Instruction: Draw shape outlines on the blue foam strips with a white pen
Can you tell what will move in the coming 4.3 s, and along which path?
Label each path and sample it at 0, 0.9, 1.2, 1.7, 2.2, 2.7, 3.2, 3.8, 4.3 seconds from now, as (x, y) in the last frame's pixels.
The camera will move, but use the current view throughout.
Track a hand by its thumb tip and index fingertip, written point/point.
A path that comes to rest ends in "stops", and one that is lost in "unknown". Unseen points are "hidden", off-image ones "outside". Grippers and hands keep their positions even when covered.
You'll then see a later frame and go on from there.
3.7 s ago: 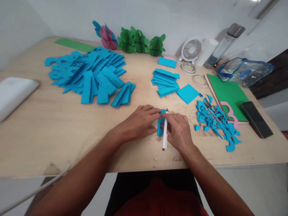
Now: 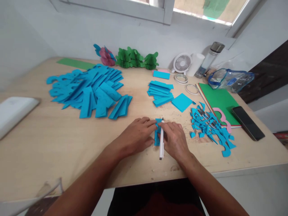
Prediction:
white pen: (162, 139) (161, 139) (161, 139) (161, 139) (162, 138) (162, 138) (162, 138) (162, 138) (172, 144)
right hand: (162, 133)/(157, 127) (163, 133)/(157, 124) (162, 133)/(157, 125) (162, 133)/(157, 125) (163, 133)/(158, 125) (162, 133)/(157, 125) (163, 133)/(158, 125) (162, 133)/(158, 125) (166, 136)/(163, 130)

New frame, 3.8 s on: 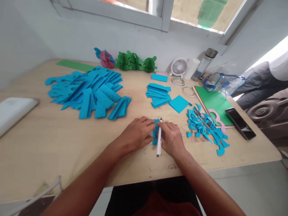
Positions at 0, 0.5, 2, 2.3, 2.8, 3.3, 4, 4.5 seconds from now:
white pen: (159, 138) (170, 143) (165, 149) (165, 149) (165, 149) (164, 152) stops
right hand: (160, 133)/(156, 126) (164, 136)/(161, 130) (164, 141)/(159, 135) (163, 141)/(159, 135) (163, 141)/(159, 135) (163, 142)/(157, 138) stops

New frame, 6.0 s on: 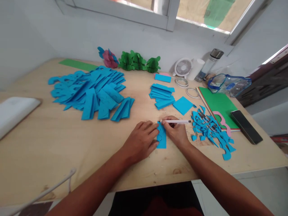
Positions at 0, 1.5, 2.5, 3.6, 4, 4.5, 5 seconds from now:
white pen: (176, 122) (174, 122) (177, 126) (179, 130) (181, 133) (181, 136) (181, 136)
right hand: (163, 122)/(162, 123) (162, 122)/(161, 123) (166, 125)/(164, 126) (167, 129)/(166, 130) (169, 131)/(167, 132) (169, 134)/(167, 134) (168, 135)/(166, 136)

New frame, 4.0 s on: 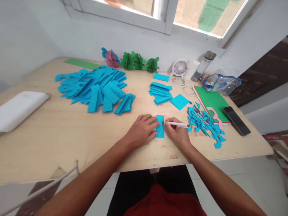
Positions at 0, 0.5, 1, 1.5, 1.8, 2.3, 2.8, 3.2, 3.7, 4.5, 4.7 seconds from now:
white pen: (177, 124) (177, 126) (177, 127) (178, 125) (179, 126) (178, 126) (178, 126) (177, 126) (179, 129) (180, 133) (181, 134)
right hand: (166, 123)/(165, 124) (166, 125)/(165, 126) (165, 126)/(164, 127) (166, 124)/(165, 125) (167, 124)/(166, 126) (165, 125)/(165, 127) (166, 126)/(165, 127) (166, 126)/(165, 127) (167, 128)/(166, 129) (169, 131)/(167, 133) (169, 132)/(167, 134)

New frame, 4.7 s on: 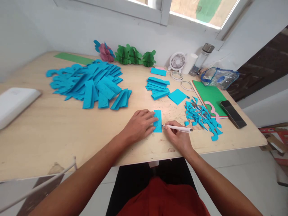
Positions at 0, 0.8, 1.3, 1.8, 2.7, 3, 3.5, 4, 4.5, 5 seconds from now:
white pen: (178, 128) (178, 130) (176, 132) (172, 134) (172, 134) (176, 133) (175, 134) (173, 135) stops
right hand: (166, 127)/(164, 128) (166, 129)/(164, 130) (162, 131)/(161, 133) (159, 132)/(157, 134) (159, 132)/(157, 134) (162, 131)/(160, 131) (166, 128)/(162, 125) stops

